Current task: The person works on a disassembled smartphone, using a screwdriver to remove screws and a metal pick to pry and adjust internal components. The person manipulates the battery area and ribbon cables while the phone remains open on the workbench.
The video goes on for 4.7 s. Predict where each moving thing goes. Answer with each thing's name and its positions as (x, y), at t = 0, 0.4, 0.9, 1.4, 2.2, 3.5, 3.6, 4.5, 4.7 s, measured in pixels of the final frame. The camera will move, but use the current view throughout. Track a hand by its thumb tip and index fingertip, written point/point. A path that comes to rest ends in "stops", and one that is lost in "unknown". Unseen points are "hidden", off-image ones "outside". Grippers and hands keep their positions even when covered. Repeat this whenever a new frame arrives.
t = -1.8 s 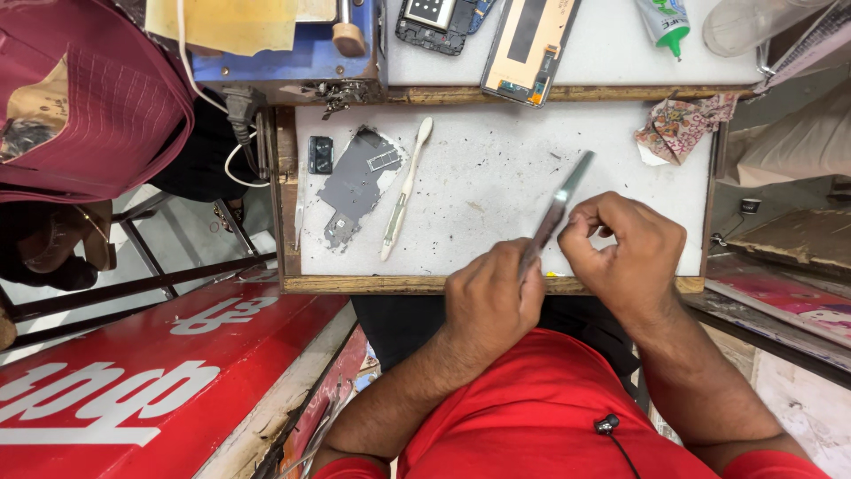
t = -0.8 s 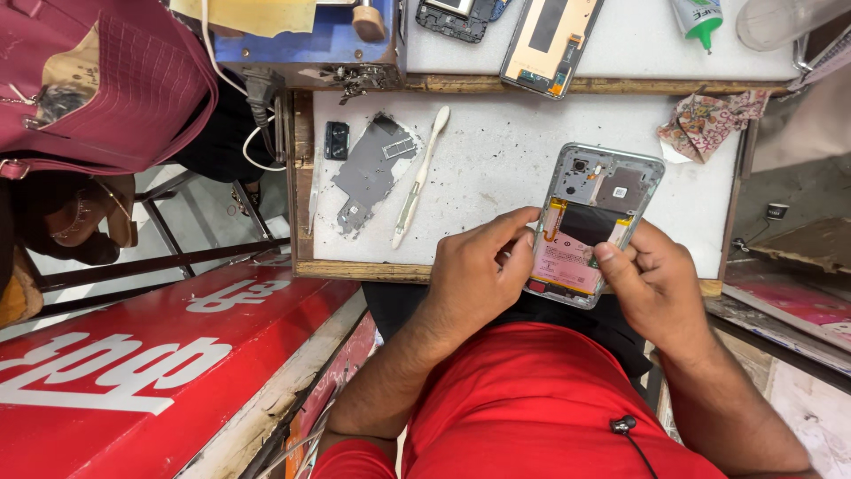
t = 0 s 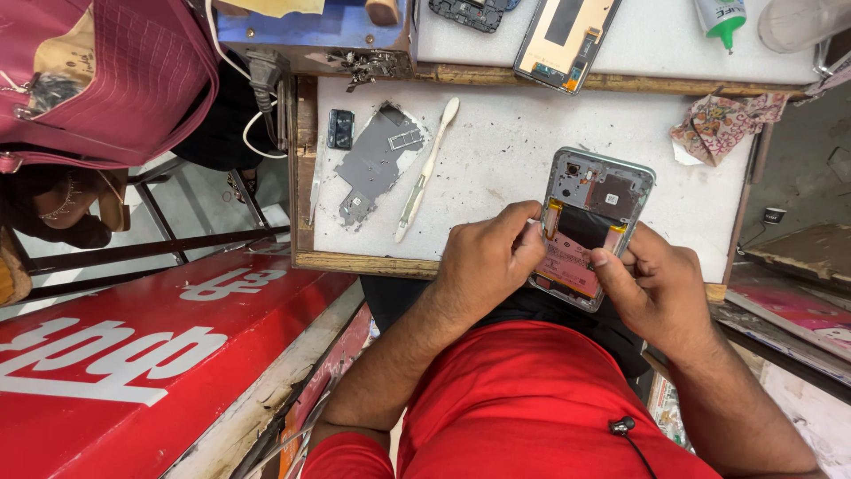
open grey smartphone with exposed battery: (589, 228) (586, 230) (588, 233) (590, 235) (594, 236) (617, 212) (612, 217) (606, 221) (606, 221)
left hand: (536, 230)/(536, 208) (532, 227)/(534, 217) (532, 226)/(537, 214) (531, 230)/(538, 217) (537, 233)/(542, 217) (527, 221)/(543, 203) (542, 226)/(558, 203) stops
right hand: (598, 252)/(597, 233) (595, 248)/(595, 242) (596, 251)/(596, 239) (593, 257)/(596, 246) (597, 257)/(604, 249) (630, 231)/(618, 241) (623, 236)/(615, 242) (613, 237)/(611, 241) (611, 239)/(610, 241)

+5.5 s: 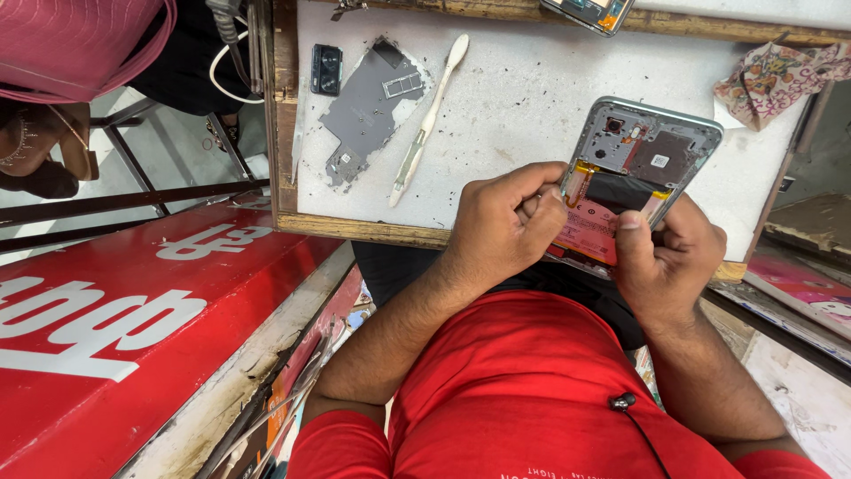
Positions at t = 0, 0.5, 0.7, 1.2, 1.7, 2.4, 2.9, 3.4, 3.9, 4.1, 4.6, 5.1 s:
open grey smartphone with exposed battery: (628, 185) (629, 177) (623, 181) (608, 184) (605, 170) (615, 159) (553, 164) stops
red screwdriver: hidden hidden hidden hidden hidden hidden hidden hidden hidden hidden outside (257, 123)
left hand: (552, 195)/(566, 170) (548, 197)/(562, 171) (551, 198)/(552, 175) (543, 193)/(543, 179) (546, 190)/(536, 192) (558, 162)/(569, 134) (479, 113)/(474, 113) (320, 101)/(315, 97) outside outside outside (264, 123)/(180, 99)
right hand: (634, 206)/(625, 211) (642, 199)/(624, 197) (625, 206)/(619, 206) (605, 206)/(614, 205) (609, 193)/(610, 196) (608, 189)/(602, 179) (684, 173)/(662, 194) (719, 187)/(744, 173) (721, 168)/(696, 157) (715, 164)/(695, 154) (695, 162)/(676, 153) (684, 150)/(661, 146)

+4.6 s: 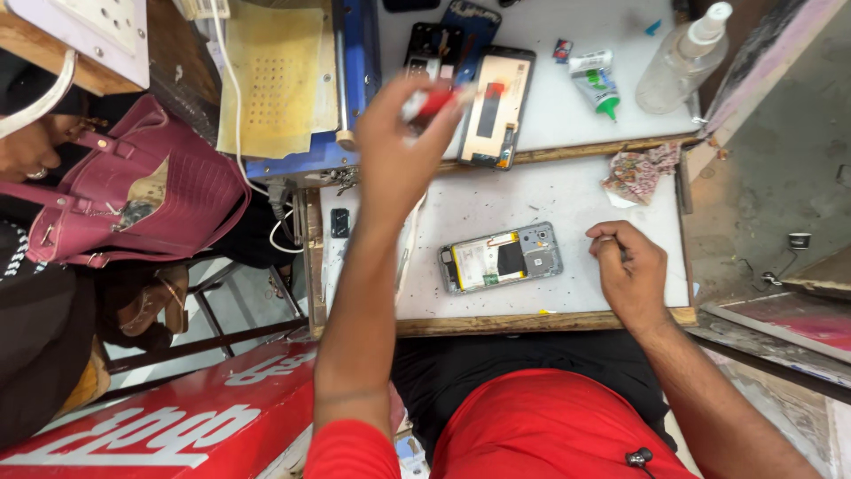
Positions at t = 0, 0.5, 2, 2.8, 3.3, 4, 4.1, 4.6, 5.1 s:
red screwdriver: (445, 100) (286, 271) (382, 275) (393, 260) stops
left hand: (453, 112)/(441, 95) (290, 270)/(239, 265) (382, 275)/(344, 262) (393, 257)/(362, 244) stops
right hand: (610, 238)/(594, 233) (602, 230)/(586, 230) (589, 248)/(579, 250) (595, 253)/(582, 251) stops

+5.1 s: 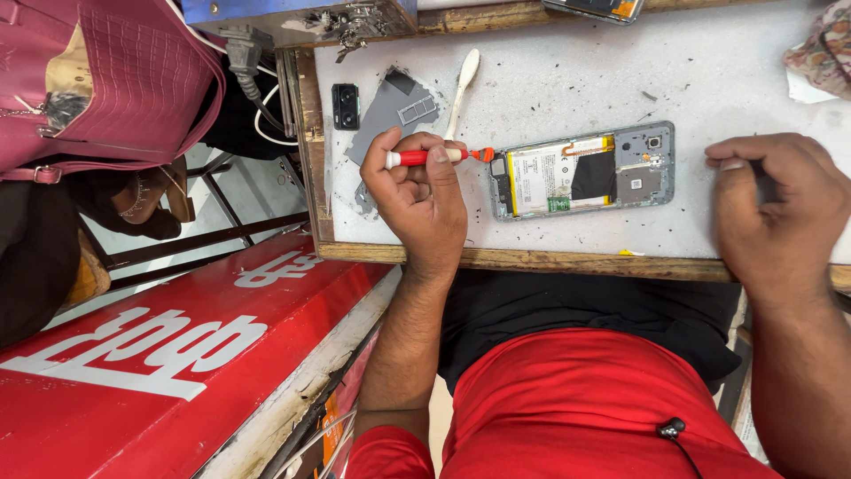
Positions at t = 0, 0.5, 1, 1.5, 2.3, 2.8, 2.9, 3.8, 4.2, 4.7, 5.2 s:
red screwdriver: (439, 157) (438, 157) (421, 194) (497, 80) (450, 161) (496, 154) hidden hidden hidden (493, 145) (484, 119)
white toothbrush: (452, 125) (452, 125) (452, 125) (563, 58) stops
left hand: (439, 153)/(401, 132) (437, 154)/(400, 133) (434, 197)/(409, 179) (495, 89)/(486, 58) (478, 156)/(429, 131) (498, 155)/(520, 135) (505, 160)/(541, 125) (499, 152)/(511, 103) (496, 154)/(514, 105) (494, 142)/(506, 99) (511, 107)/(546, 53)
right hand: (736, 170)/(719, 163) (491, 213)/(493, 149) (492, 205)/(493, 142) (504, 217)/(516, 143) (714, 174)/(722, 177) (718, 164)/(723, 162) (719, 162)/(721, 152) (731, 125)/(739, 121) (650, 177)/(669, 123) (632, 209)/(658, 145) (631, 211)/(642, 138)

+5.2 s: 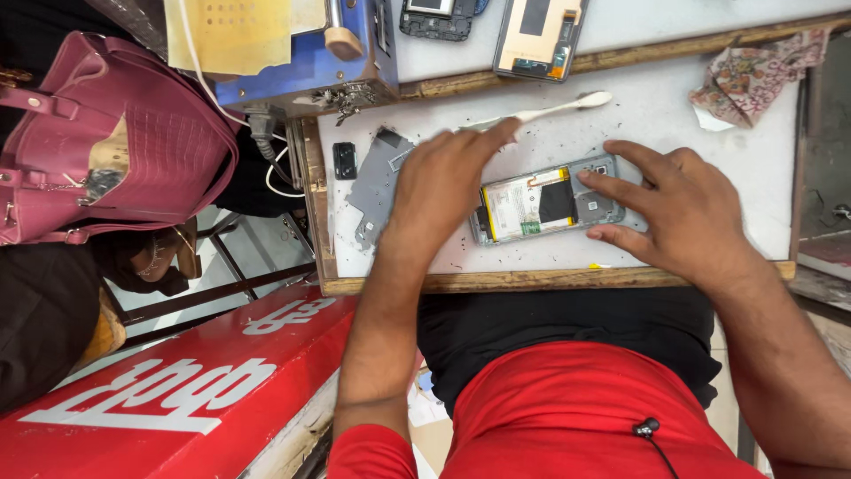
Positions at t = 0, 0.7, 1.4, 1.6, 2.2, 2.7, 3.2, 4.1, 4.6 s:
red screwdriver: (468, 171) (458, 145) stops
thin metal pick: (331, 220) hidden hidden hidden hidden (326, 229) (308, 214) (568, 203) (557, 195)
left hand: (487, 160)/(509, 118) (548, 168)/(546, 167) (554, 168)/(549, 165) (559, 167)/(546, 165) (545, 156)/(540, 144) (308, 218)/(299, 211) (324, 237)/(301, 218) (561, 221)/(561, 188) (558, 218)/(552, 186)
right hand: (596, 236)/(595, 177) (613, 207)/(646, 134) (596, 237)/(613, 152) (595, 237)/(611, 155) (591, 241)/(600, 165) (582, 247)/(600, 177) (610, 217)/(614, 183) (589, 262)/(617, 175) (585, 262)/(614, 180)

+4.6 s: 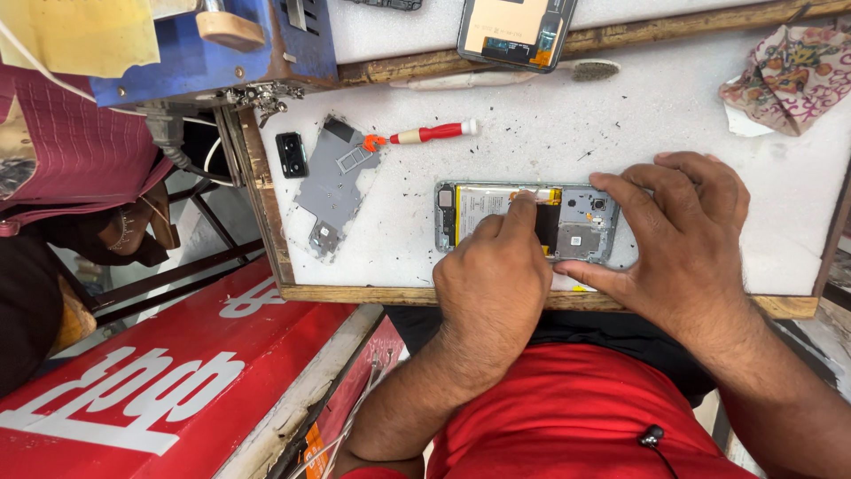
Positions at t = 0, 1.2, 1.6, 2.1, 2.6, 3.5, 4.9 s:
thin metal pick: (533, 202) (500, 206) hidden hidden hidden (480, 267) (491, 258)
left hand: (531, 234)/(526, 196) (489, 240)/(484, 207) (477, 228)/(472, 196) (481, 235)/(479, 200) (466, 232)/(463, 206) (505, 228)/(495, 219) (510, 215)/(507, 211)
right hand: (564, 280)/(603, 186) (562, 279)/(595, 189) (561, 281)/(595, 188) (559, 277)/(592, 189) (559, 281)/(591, 191) (526, 282)/(533, 213) (538, 275)/(542, 215)

